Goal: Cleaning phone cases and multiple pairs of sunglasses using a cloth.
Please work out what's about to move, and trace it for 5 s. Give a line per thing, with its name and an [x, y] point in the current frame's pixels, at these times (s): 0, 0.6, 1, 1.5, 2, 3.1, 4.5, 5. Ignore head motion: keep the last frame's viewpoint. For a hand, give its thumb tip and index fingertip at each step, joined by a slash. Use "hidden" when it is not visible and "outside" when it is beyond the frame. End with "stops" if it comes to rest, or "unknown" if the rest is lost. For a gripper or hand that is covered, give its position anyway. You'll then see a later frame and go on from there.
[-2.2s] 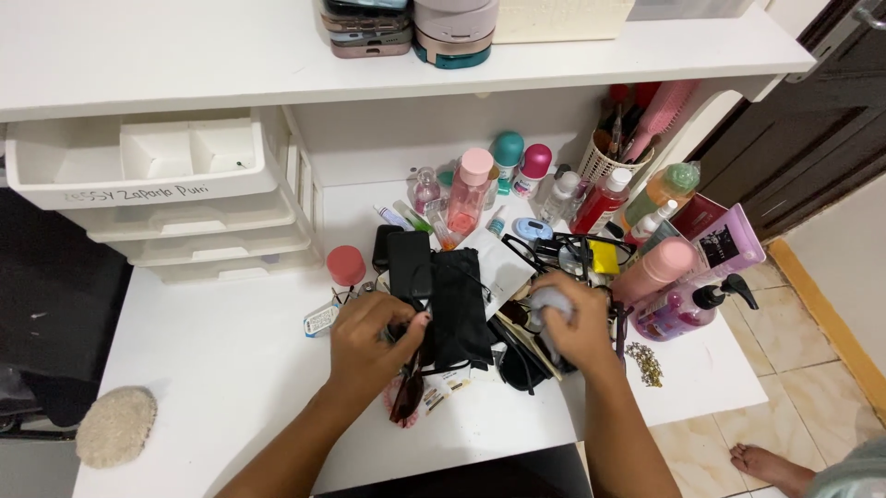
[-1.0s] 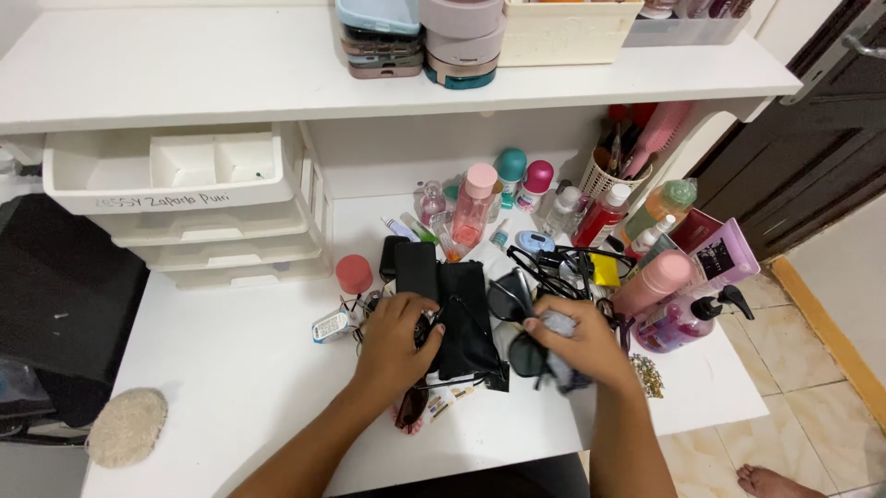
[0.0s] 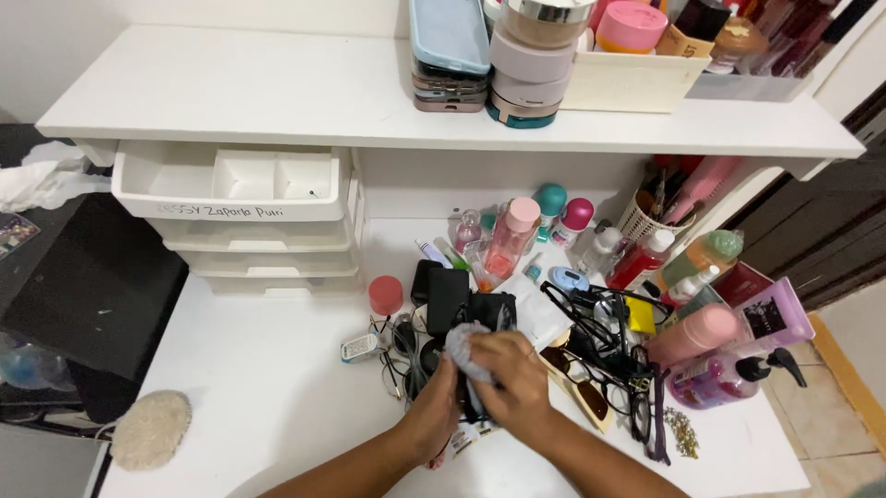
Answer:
gray cloth: [468, 351] [500, 414] [534, 331] [485, 359] [475, 386] [462, 359] [475, 397] [475, 397]
black sunglasses: [446, 371] [466, 365] [490, 353] [474, 359] [447, 344] [449, 353] [437, 338] [447, 352]
left hand: [448, 351]/[480, 338] [477, 387]/[469, 335] [476, 366]/[484, 325] [453, 355]/[460, 324] [430, 327]/[444, 310] [443, 335]/[459, 319] [420, 325]/[439, 320] [425, 325]/[452, 318]
right hand: [477, 365]/[477, 346] [489, 383]/[488, 356] [540, 328]/[560, 313] [484, 382]/[479, 366] [460, 422]/[443, 400] [471, 384]/[446, 364] [449, 377]/[453, 377] [456, 387]/[445, 377]

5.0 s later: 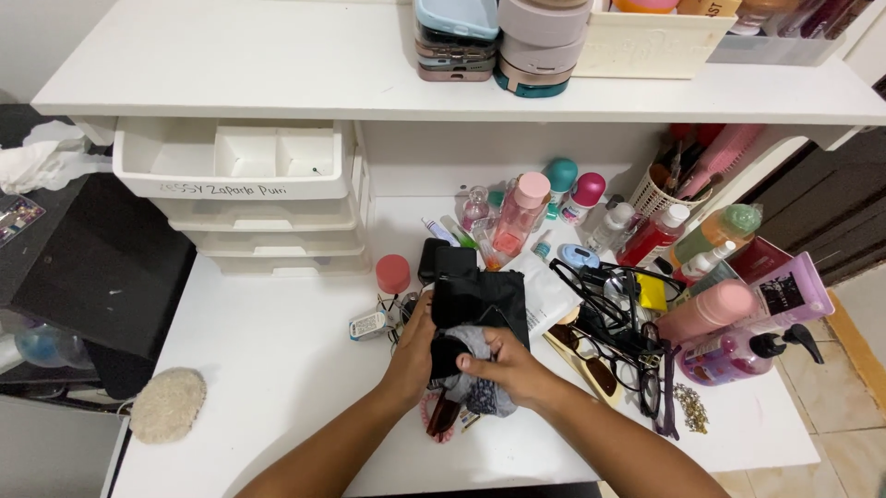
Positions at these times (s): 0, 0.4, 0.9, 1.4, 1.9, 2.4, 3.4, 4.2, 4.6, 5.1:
gray cloth: [479, 373] [491, 349] [494, 368] [495, 362] [486, 310] [503, 321] [502, 355] [458, 315] [541, 286] [468, 333]
black sunglasses: [450, 329] [450, 326] [464, 348] [464, 337] [458, 360] [466, 359] [470, 342] [427, 292] [470, 376] [439, 290]
left hand: [428, 302]/[456, 295] [441, 310]/[450, 291] [450, 336]/[461, 316] [434, 302]/[461, 295] [447, 313]/[472, 318] [460, 332]/[470, 313] [450, 317]/[472, 305] [393, 290]/[444, 281] [434, 345]/[486, 321] [373, 297]/[440, 283]
right hand: [460, 364]/[449, 354] [492, 308]/[486, 304] [485, 347]/[473, 318] [469, 339]/[477, 316] [488, 329]/[482, 316] [487, 356]/[466, 345] [494, 324]/[500, 305] [438, 401]/[412, 364] [480, 333]/[488, 282] [437, 399]/[416, 361]

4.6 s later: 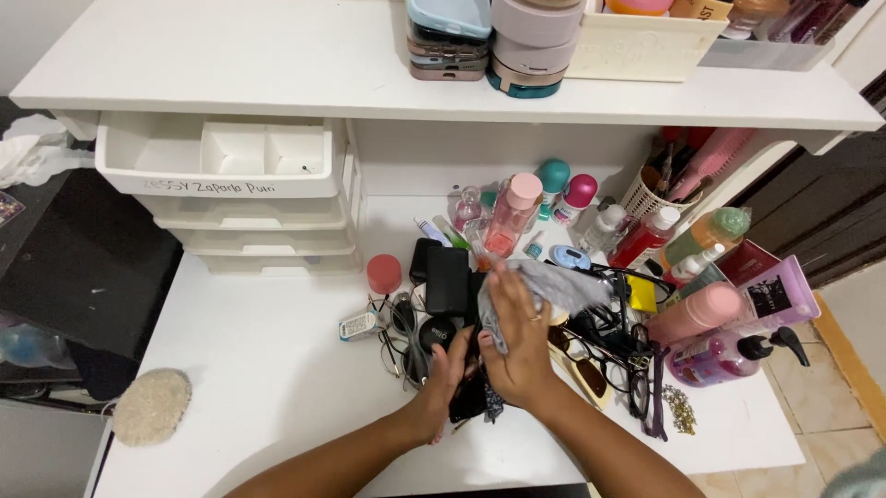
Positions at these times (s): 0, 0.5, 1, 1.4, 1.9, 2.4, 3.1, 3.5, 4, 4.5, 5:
gray cloth: [540, 290] [466, 337] [502, 335] [527, 335] [453, 352] [465, 348] [469, 349] [523, 352] [415, 432] [417, 436] [483, 369]
black sunglasses: [468, 380] [437, 294] [409, 298] [450, 324] [421, 301] [433, 297] [441, 312] [363, 324] [295, 382] [267, 378] [263, 382]
left hand: [432, 349]/[484, 325] [371, 301]/[438, 286] [367, 283]/[406, 256] [419, 302]/[464, 289] [361, 287]/[422, 267] [375, 290]/[437, 274] [402, 295]/[451, 294] [346, 359]/[359, 279] [280, 416]/[261, 361] [246, 400]/[233, 375] [373, 380]/[370, 356]
right hand: [478, 337]/[487, 286] [434, 403]/[414, 365] [513, 315]/[510, 307] [528, 311]/[528, 272] [450, 386]/[435, 377] [444, 397]/[425, 374] [464, 377]/[441, 365] [562, 338]/[519, 319] [391, 435]/[335, 390] [371, 442]/[324, 405] [524, 376]/[494, 315]

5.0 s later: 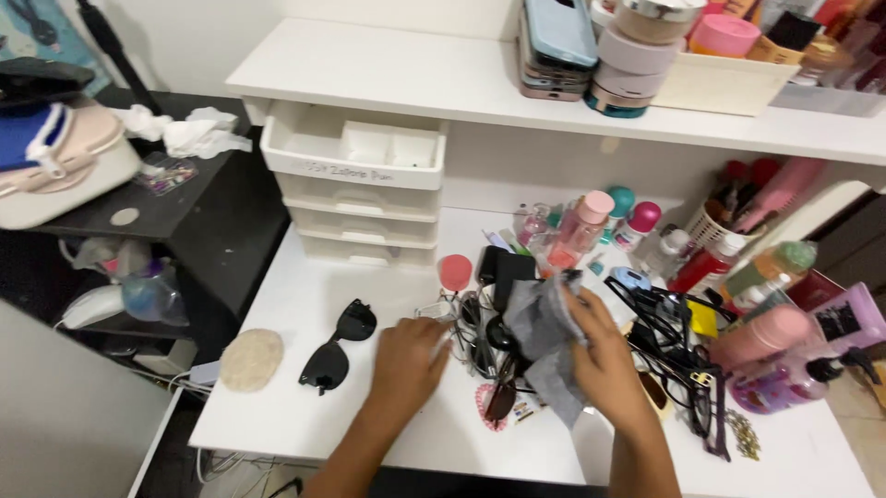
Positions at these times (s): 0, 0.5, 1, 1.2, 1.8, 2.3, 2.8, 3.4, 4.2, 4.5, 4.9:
gray cloth: [548, 339] [601, 354] [592, 363] [591, 367] [587, 369] [589, 377] [581, 375] [576, 360] [549, 350] [553, 356] [543, 368]
translucent gray-framed sunglasses: [475, 333] [475, 333] [488, 335] [485, 336] [493, 317] [471, 290] [518, 333] [539, 305] [531, 347] [534, 375] [524, 341]
left hand: [445, 342]/[444, 321] [474, 330]/[482, 321] [476, 322]/[484, 313] [472, 324]/[480, 313] [479, 314]/[486, 299] [449, 292]/[457, 271] [497, 328]/[503, 314] [518, 328]/[493, 282] [528, 344]/[538, 328] [532, 347]/[557, 344] [512, 326]/[542, 320]
right hand: [586, 349]/[563, 290] [633, 356]/[618, 299] [613, 365]/[601, 315] [609, 369]/[598, 321] [601, 368]/[593, 323] [603, 373]/[593, 328] [566, 374]/[563, 342] [555, 356]/[581, 334] [534, 386]/[530, 365] [554, 368]/[559, 353] [522, 396]/[516, 388]

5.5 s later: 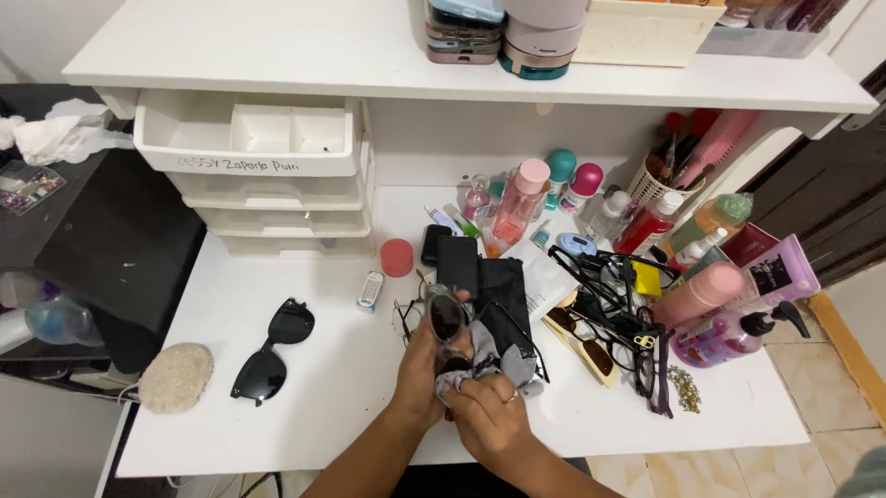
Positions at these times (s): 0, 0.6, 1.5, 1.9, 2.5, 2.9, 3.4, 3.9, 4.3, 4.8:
gray cloth: [487, 362] [488, 362] [522, 392] [512, 392] [523, 380] [495, 353] [520, 362] [510, 349] [493, 361] [467, 408]
translucent gray-framed sunglasses: [448, 336] [466, 348] [481, 349] [487, 357] [504, 380] [499, 368] [498, 361] [484, 354] [464, 342] [446, 335]
left hand: [435, 314]/[471, 302] [443, 317]/[483, 305] [483, 341]/[464, 342] [479, 341]/[483, 305] [502, 361]/[511, 319] [494, 351]/[499, 316] [481, 340]/[492, 313] [479, 346]/[483, 312] [464, 332]/[461, 291] [437, 323]/[441, 283]
right hand: [456, 398]/[448, 388] [473, 384]/[464, 374] [528, 366]/[541, 338] [512, 355]/[517, 338] [527, 348]/[532, 332] [499, 361]/[499, 349] [531, 337]/[530, 321] [518, 358]/[503, 332] [515, 375]/[493, 348] [465, 402]/[454, 386]

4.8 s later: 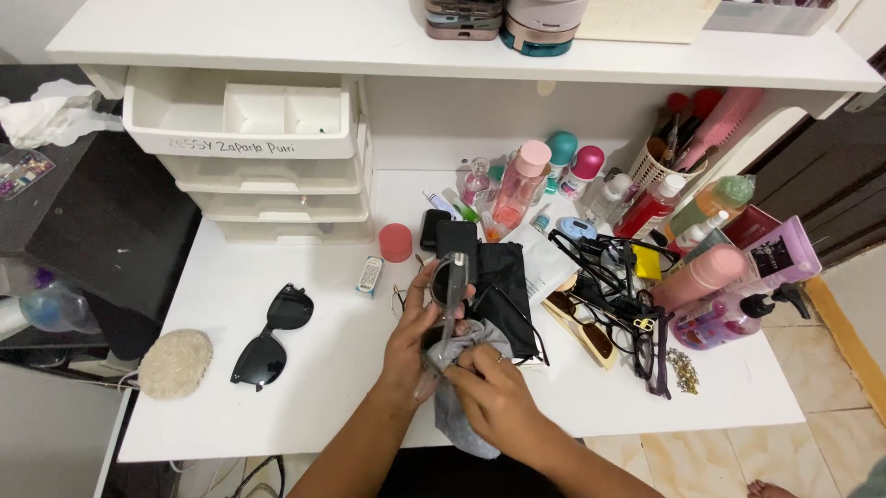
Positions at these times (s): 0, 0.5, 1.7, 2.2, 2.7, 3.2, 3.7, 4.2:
gray cloth: [465, 387] [466, 385] [475, 390] [465, 377] [468, 386] [472, 389] [503, 347] [493, 330]
translucent gray-framed sunglasses: [444, 315] [456, 313] [443, 313] [438, 309] [440, 311] [436, 313] [455, 325] [471, 336]
left hand: [435, 303]/[439, 264] [442, 305]/[448, 266] [429, 305]/[436, 264] [426, 302]/[456, 281] [430, 302]/[434, 269] [426, 301]/[422, 264] [445, 308]/[450, 275] [459, 321]/[466, 290]
right hand: [464, 382]/[453, 366] [462, 375]/[442, 351] [481, 370]/[451, 360] [464, 379]/[437, 366] [479, 359]/[455, 339] [482, 380]/[452, 360] [525, 323]/[507, 298] [500, 337]/[475, 315]

